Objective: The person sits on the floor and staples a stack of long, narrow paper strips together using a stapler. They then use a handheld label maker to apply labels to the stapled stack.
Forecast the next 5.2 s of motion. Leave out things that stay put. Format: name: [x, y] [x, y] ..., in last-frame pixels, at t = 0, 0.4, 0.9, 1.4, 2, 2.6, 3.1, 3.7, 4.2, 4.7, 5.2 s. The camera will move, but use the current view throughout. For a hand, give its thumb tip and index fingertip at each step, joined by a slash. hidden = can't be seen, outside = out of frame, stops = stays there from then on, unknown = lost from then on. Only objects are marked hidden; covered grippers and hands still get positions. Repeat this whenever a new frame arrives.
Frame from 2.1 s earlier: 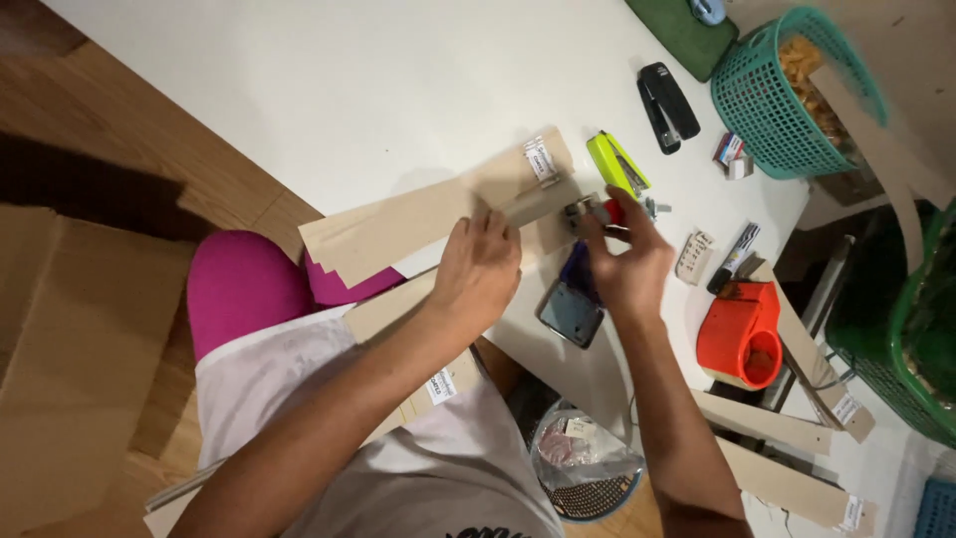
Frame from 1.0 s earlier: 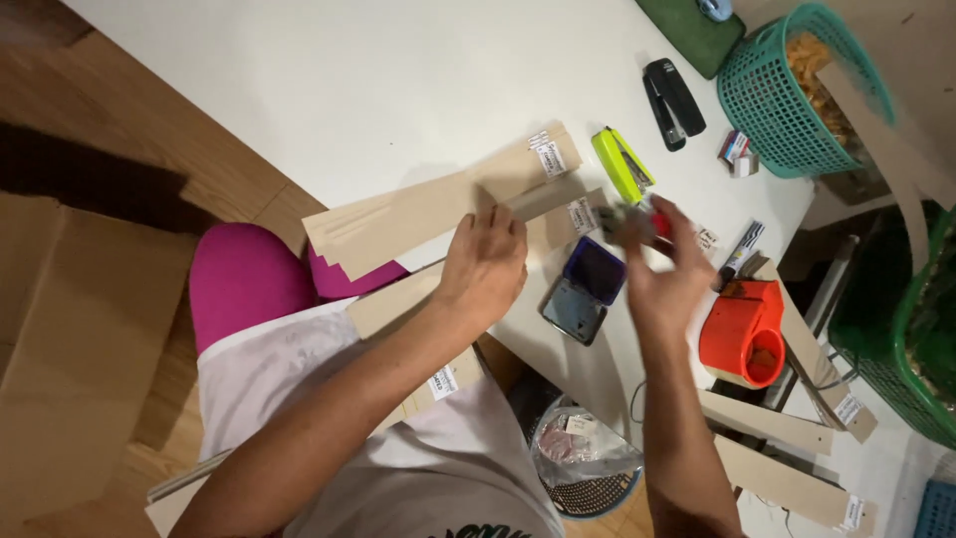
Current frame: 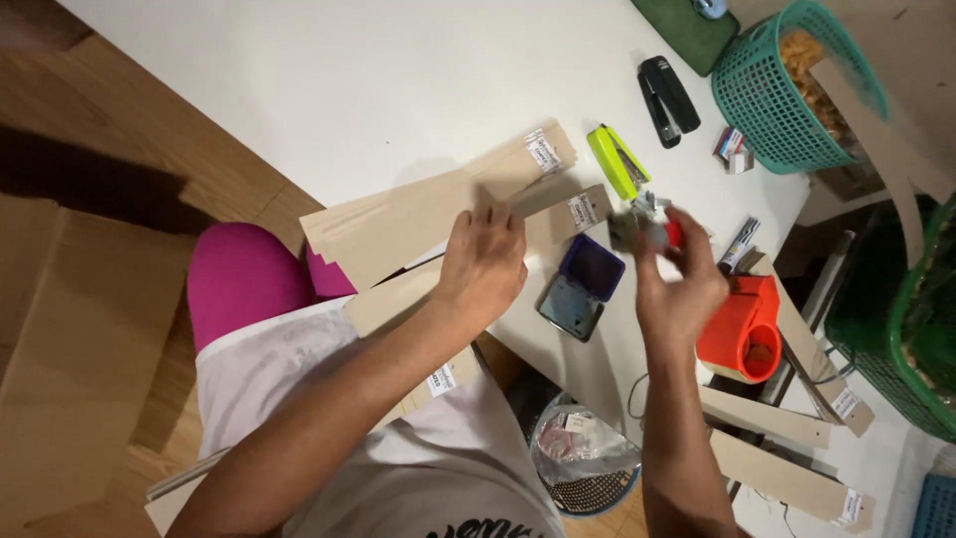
red-handled date stamp: [647, 232] [633, 224] [624, 225] [620, 215] [617, 273] [588, 210] [627, 237] [638, 253] [585, 207] [618, 273] [582, 207]
left hand: [509, 260]/[509, 246] [511, 210]/[500, 170] [508, 262]/[503, 246] [506, 220]/[500, 191] [525, 258]/[516, 227] [505, 256]/[506, 245] [516, 218]/[505, 182] [509, 261]/[509, 243] [512, 242]/[507, 215] [516, 257]/[515, 237] [509, 249]/[505, 233]
right hand: [638, 233]/[670, 206] [620, 227]/[651, 197] [612, 224]/[640, 198] [609, 218]/[640, 190] [604, 276]/[626, 255] [576, 213]/[602, 185] [619, 240]/[642, 214] [628, 257]/[656, 235] [576, 208]/[598, 184] [609, 275]/[627, 254] [573, 206]/[594, 181]

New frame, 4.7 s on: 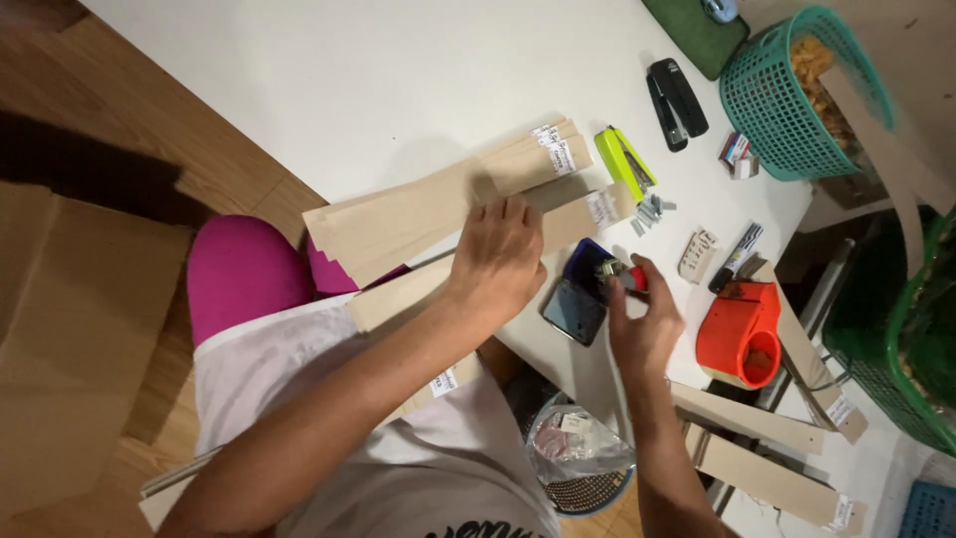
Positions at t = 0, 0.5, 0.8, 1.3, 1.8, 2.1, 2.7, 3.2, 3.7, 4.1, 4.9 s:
red-handled date stamp: [624, 276] [591, 209] [646, 256] [595, 209] [619, 271] [594, 215] [631, 255] [606, 215] [638, 235] [600, 220] [597, 208]
left hand: [523, 258]/[523, 238] [516, 249]/[512, 233] [521, 263]/[518, 241] [524, 249]/[519, 224] [538, 248]/[528, 209] [523, 244]/[515, 215] [529, 227]/[518, 190] [509, 256]/[513, 244] [526, 216]/[513, 175] [511, 255]/[507, 244] [513, 253]/[512, 233]
right hand: [615, 278]/[635, 258] [582, 207]/[604, 183] [634, 259]/[661, 236] [586, 208]/[610, 188] [608, 277]/[629, 252] [598, 215]/[619, 192] [624, 261]/[643, 238] [597, 220]/[625, 193] [627, 237]/[652, 212] [593, 215]/[617, 192] [584, 209]/[608, 186]

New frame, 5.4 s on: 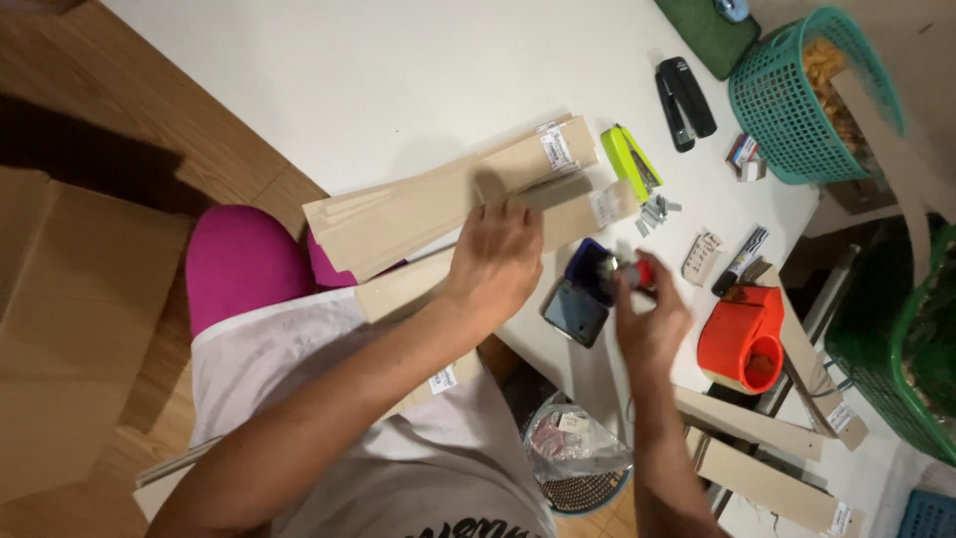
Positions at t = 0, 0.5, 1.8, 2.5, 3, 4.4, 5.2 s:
red-handled date stamp: [629, 271] [600, 207] [591, 204] [635, 225] [638, 238] [626, 273] [600, 212]
left hand: [523, 246]/[522, 226] [514, 247]/[514, 239] [512, 248]/[508, 221] [506, 198]/[497, 175] [505, 251]/[511, 240] [531, 263]/[527, 229] [499, 242]/[508, 235]
right hand: [617, 270]/[641, 249] [594, 207]/[621, 181] [583, 208]/[606, 181] [625, 225]/[654, 202] [630, 241]/[656, 215] [617, 274]/[639, 251] [591, 213]/[617, 187]

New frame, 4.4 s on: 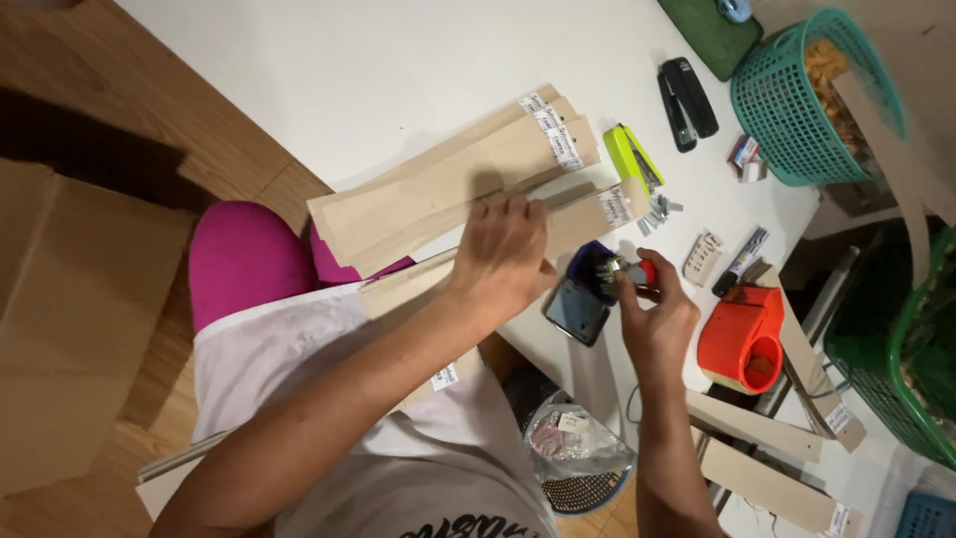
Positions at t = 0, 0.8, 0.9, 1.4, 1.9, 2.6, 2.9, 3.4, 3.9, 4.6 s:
red-handled date stamp: [629, 272] [603, 211] [623, 220] [637, 235] [645, 232] [595, 213] [643, 236] [637, 219] [642, 262] [610, 217]
left hand: [535, 260]/[531, 227] [503, 239]/[512, 233] [502, 244]/[512, 236] [528, 205]/[512, 160] [508, 249]/[514, 239] [513, 224]/[508, 212] [512, 249]/[516, 239] [530, 214]/[521, 171] [516, 255]/[524, 228] [507, 240]/[514, 241]
right hand: [619, 273]/[642, 251] [595, 212]/[621, 187] [614, 221]/[643, 193] [622, 236]/[651, 213] [631, 234]/[659, 209] [588, 212]/[614, 186] [633, 241]/[659, 216] [620, 220]/[651, 198] [622, 261]/[647, 240] [602, 216]/[627, 189]

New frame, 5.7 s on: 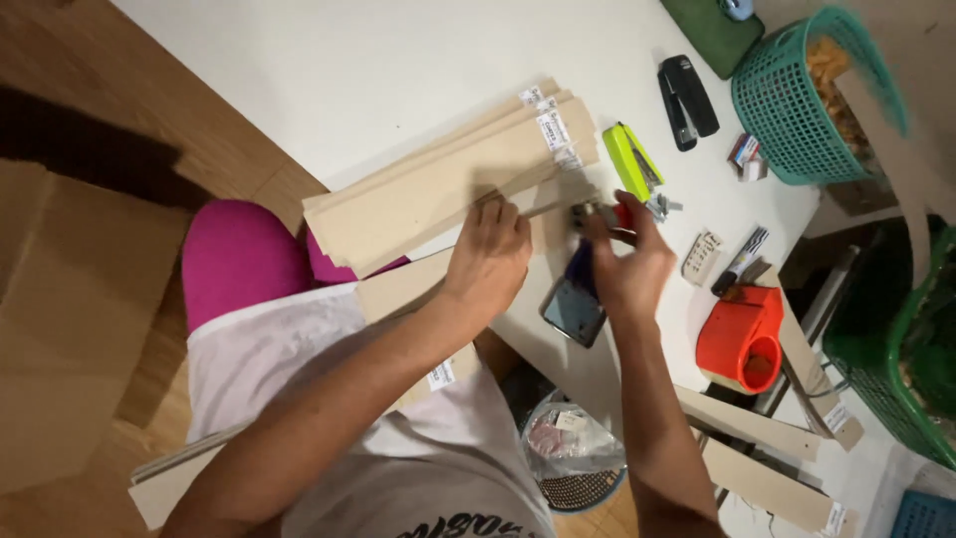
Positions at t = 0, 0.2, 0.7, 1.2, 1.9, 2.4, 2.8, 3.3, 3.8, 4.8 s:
red-handled date stamp: [603, 217] [642, 264] [596, 210] [663, 280] hidden hidden hidden hidden hidden hidden
blue ink pad case: [577, 297] [577, 297] [577, 297] [577, 297] [609, 315] [625, 327] [663, 288] [759, 186] [766, 188] [786, 193]
black stapler: [689, 102] [689, 102] [689, 102] [689, 102] [689, 102] [689, 102] [689, 102] [689, 102] [689, 102] [704, 357]
neat stack of cardboard strips: [394, 402] [394, 402] [394, 402] [394, 402] [333, 458] [543, 306] [546, 286] [628, 370] [680, 352] [680, 352]
labelled cardboard strip: hidden hidden hidden [479, 259] [499, 266] hidden hidden hidden hidden hidden
left hand: [505, 245]/[513, 237] [517, 254]/[521, 232] [515, 211]/[509, 177] [512, 259]/[515, 240] [358, 461]/[362, 381] [538, 308]/[526, 245] [510, 312]/[508, 250] [634, 383]/[640, 325] [574, 261]/[583, 205] [480, 240]/[440, 146]
right hand: [600, 216]/[623, 192] [625, 261]/[651, 239] [598, 212]/[623, 184] [659, 279]/[662, 260] [568, 344]/[580, 329] [597, 358]/[600, 346] [658, 311]/[674, 280] [781, 173]/[803, 184] [722, 122]/[746, 108] [714, 370]/[724, 355]

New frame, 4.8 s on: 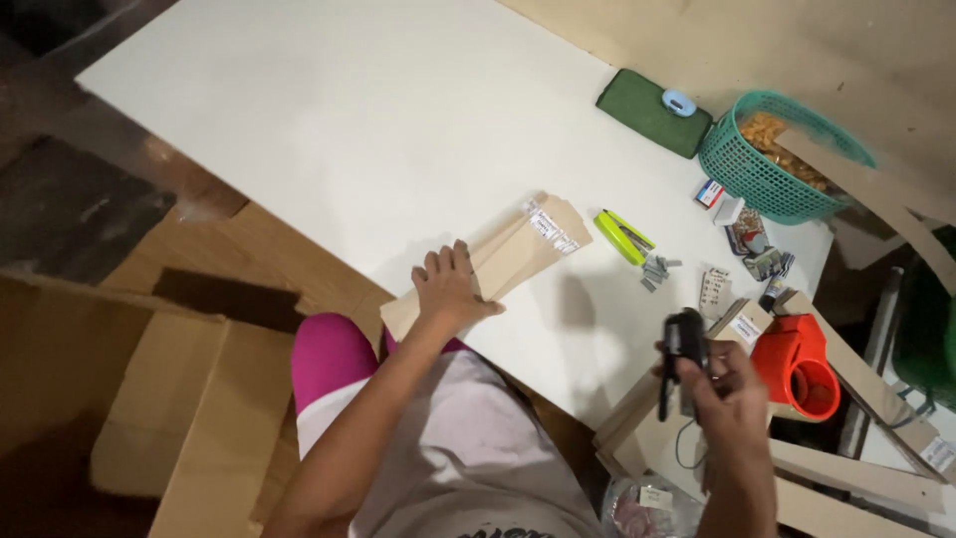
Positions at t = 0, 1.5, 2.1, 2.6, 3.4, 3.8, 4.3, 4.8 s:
black stapler: [683, 359] [635, 223] [591, 286] [554, 229] [533, 210] [535, 210] [551, 213] [540, 209]
fanned bunch of cardboard strips: [488, 269] [422, 222] [441, 341] [437, 342] [442, 318] stops
labelled cardboard strip: hidden hidden hidden hidden [466, 346] [469, 345] [501, 343] [508, 344]
left hand: [501, 304]/[463, 246] [410, 258]/[403, 239] [441, 361]/[438, 342] [445, 380]/[447, 372] [450, 368]/[449, 357] stops
right hand: [680, 362]/[689, 351] [611, 212]/[617, 213] [573, 270]/[574, 270] [551, 195]/[545, 217] [533, 167]/[522, 194] [534, 168]/[524, 196] [539, 180]/[542, 202] [539, 168]/[535, 202]

